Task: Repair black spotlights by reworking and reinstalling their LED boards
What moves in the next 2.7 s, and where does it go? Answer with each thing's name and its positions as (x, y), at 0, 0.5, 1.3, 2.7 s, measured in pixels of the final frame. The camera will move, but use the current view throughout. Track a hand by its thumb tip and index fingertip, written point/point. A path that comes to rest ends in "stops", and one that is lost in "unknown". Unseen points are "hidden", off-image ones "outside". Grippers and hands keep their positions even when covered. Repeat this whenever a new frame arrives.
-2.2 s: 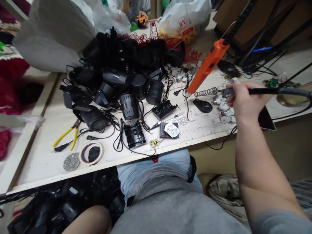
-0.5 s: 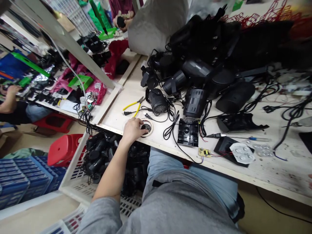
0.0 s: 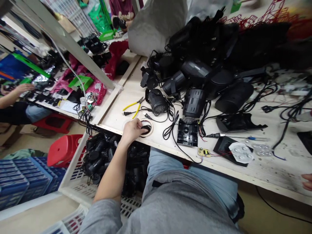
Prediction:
black perforated disc: (145, 129) (160, 123) (231, 151) (233, 143)
left hand: (147, 130)/(142, 127) (161, 125)/(153, 120) (250, 158)/(223, 155) (253, 153)/(226, 150)

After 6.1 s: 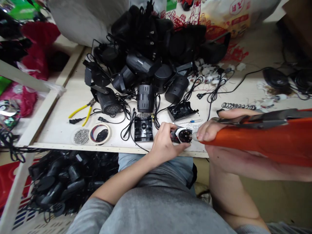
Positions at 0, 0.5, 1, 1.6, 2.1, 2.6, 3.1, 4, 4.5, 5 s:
orange electric screwdriver: hidden (255, 133) (256, 131) (267, 79) (210, 101) stops
LED board with silver motor: (181, 134) (182, 135) (182, 135) (183, 134) (183, 134) (187, 133) (160, 133) (145, 126) stops
small yellow driver board: hidden hidden hidden hidden (159, 142) (169, 139) (156, 146) (151, 138) stops
black spotlight half housing: (143, 129) (143, 129) (143, 129) (143, 129) (143, 129) (145, 129) (138, 133) (130, 137) stops
left hand: (189, 144)/(180, 130) (186, 143)/(183, 131) (186, 142)/(181, 130) (187, 145)/(182, 126) (158, 144)/(158, 139) (161, 138)/(144, 128) (146, 143)/(133, 129) (149, 146)/(127, 129) (151, 146)/(127, 127) (151, 147)/(128, 127)

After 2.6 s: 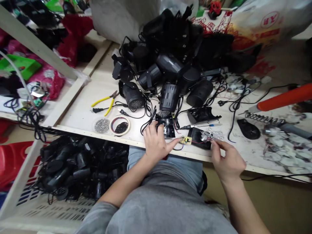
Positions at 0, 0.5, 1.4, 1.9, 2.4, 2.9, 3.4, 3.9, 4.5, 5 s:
LED board with silver motor: (207, 136) (181, 133) (165, 123) stops
small yellow driver board: (186, 140) (176, 144) (172, 136) (172, 136) (173, 135) (172, 133) (170, 134) stops
black spotlight half housing: (165, 126) (160, 129) (153, 131) (154, 132) (154, 131) (155, 130) stops
left hand: (181, 138)/(164, 126) (166, 140)/(156, 124) (171, 143)/(152, 123) (172, 144)/(153, 122) (173, 144)/(154, 121) (168, 137)/(155, 123) (170, 139)/(155, 121) (171, 139)/(156, 121) (164, 137)/(155, 121) (163, 137)/(156, 122)
right hand: (210, 141)/(214, 143) (189, 135)/(194, 135) (170, 125)/(174, 125) (170, 125)/(172, 123) (171, 125)/(173, 125) (172, 125)/(174, 125) (171, 124)/(173, 125) (171, 124)/(173, 125) (172, 124)/(171, 125) (173, 124)/(172, 127)

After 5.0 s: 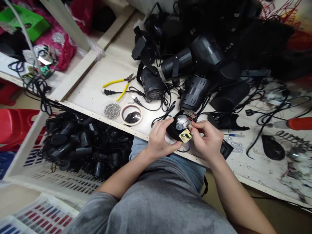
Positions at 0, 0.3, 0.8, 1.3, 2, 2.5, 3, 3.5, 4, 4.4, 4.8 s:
LED board with silver motor: (182, 123) (183, 123) (180, 122) (179, 123) (177, 124) (174, 126) (175, 128) stops
small yellow driver board: (185, 136) (186, 136) (183, 136) (191, 133) (193, 129) (190, 131) (192, 132) stops
black spotlight half housing: (175, 129) (175, 130) (177, 126) (177, 127) (174, 130) (171, 133) (168, 136) stops
left hand: (178, 137)/(176, 120) (179, 138)/(176, 121) (180, 137)/(172, 126) (179, 137)/(171, 126) (180, 137)/(171, 124) (181, 143)/(167, 123) (177, 147)/(165, 126) (180, 147)/(167, 126) (181, 147)/(167, 125) (182, 148)/(167, 125) (183, 148)/(166, 123)
right hand: (192, 126)/(191, 129) (192, 127)/(192, 130) (186, 130)/(194, 119) (188, 133)/(186, 123) (185, 125)/(184, 124) (181, 127)/(182, 127) (183, 129)/(184, 128) (182, 130)/(183, 130) (183, 130)/(184, 128) (182, 129)/(183, 128) (182, 130)/(182, 131)

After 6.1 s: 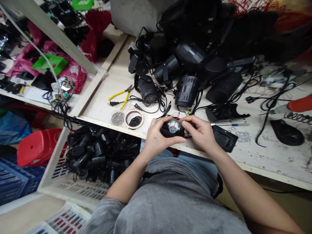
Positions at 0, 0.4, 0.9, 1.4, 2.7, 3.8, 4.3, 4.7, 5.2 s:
LED board with silver motor: (174, 125) (173, 124) (173, 123) (174, 120) (172, 118) (174, 123) (179, 125) (177, 124) (177, 121)
black spotlight half housing: (172, 130) (171, 129) (171, 129) (171, 126) (170, 126) (173, 126) (180, 131) (177, 128) (177, 128)
left hand: (185, 140)/(172, 117) (183, 139)/(168, 119) (184, 136)/(168, 119) (180, 129)/(169, 116) (175, 124)/(168, 114) (182, 134)/(171, 118) (187, 135)/(175, 116) (182, 132)/(177, 117) (186, 135)/(174, 112)
right hand: (181, 122)/(179, 121) (182, 121)/(178, 121) (180, 122)/(180, 121) (182, 119)/(183, 118) (178, 117)/(181, 118) (183, 123)/(182, 123) (182, 126)/(183, 127) (184, 125)/(185, 128) (185, 120)/(183, 121)

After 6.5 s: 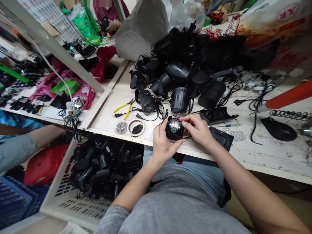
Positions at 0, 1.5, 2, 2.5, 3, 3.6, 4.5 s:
left hand: (185, 139)/(167, 119) (172, 132)/(167, 122) (174, 130)/(176, 121) (173, 132)/(177, 122) (186, 139)/(165, 118) (184, 137)/(163, 119) (186, 135)/(168, 121)
right hand: (183, 122)/(180, 121) (183, 126)/(179, 125) (182, 127)/(179, 127) (184, 128)/(182, 134) (184, 124)/(183, 123) (184, 123)/(182, 123) (186, 121)/(182, 118)

